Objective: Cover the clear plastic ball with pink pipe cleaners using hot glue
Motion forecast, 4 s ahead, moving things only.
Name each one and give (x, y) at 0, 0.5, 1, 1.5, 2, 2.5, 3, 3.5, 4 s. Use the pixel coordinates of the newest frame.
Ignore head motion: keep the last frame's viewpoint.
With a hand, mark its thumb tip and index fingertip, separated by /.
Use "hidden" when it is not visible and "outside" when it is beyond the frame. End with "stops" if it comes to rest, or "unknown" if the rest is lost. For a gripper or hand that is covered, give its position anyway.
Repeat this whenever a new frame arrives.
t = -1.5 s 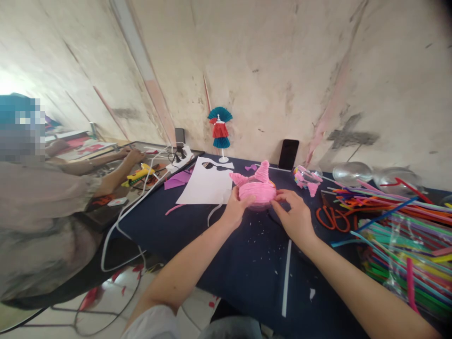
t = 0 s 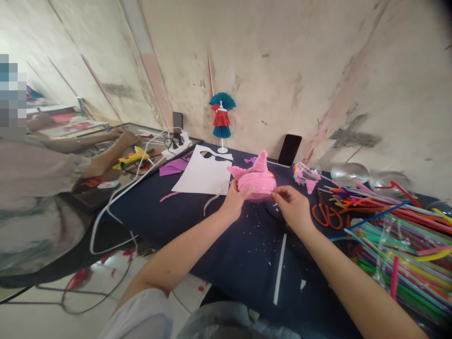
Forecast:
pink pipe-cleaner-covered ball with ears: (256, 183) (258, 183) (256, 185) (257, 186) (261, 187) (262, 185) (262, 189) stops
left hand: (254, 186)/(247, 176) (256, 187)/(249, 175) (256, 187)/(248, 178) (257, 189)/(248, 178) (253, 188)/(249, 183) (250, 184)/(243, 182) (257, 193)/(249, 190) (259, 197)/(256, 187) (259, 202)/(261, 190)
right hand: (272, 192)/(273, 194) (276, 192)/(276, 193) (272, 194)/(272, 195) (269, 194)/(277, 190) (268, 194)/(274, 188) (268, 195)/(277, 188) (266, 198)/(277, 190) (263, 200)/(273, 193) (263, 201)/(272, 195)

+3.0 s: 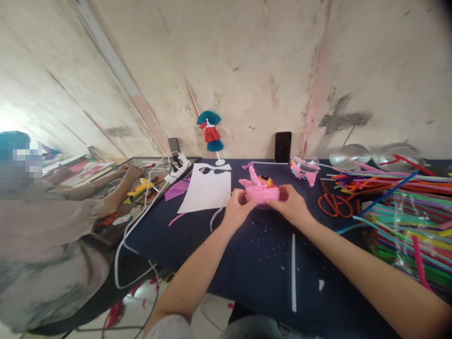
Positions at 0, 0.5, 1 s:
left hand: (256, 198)/(248, 196) (259, 202)/(254, 192) (259, 206)/(259, 194)

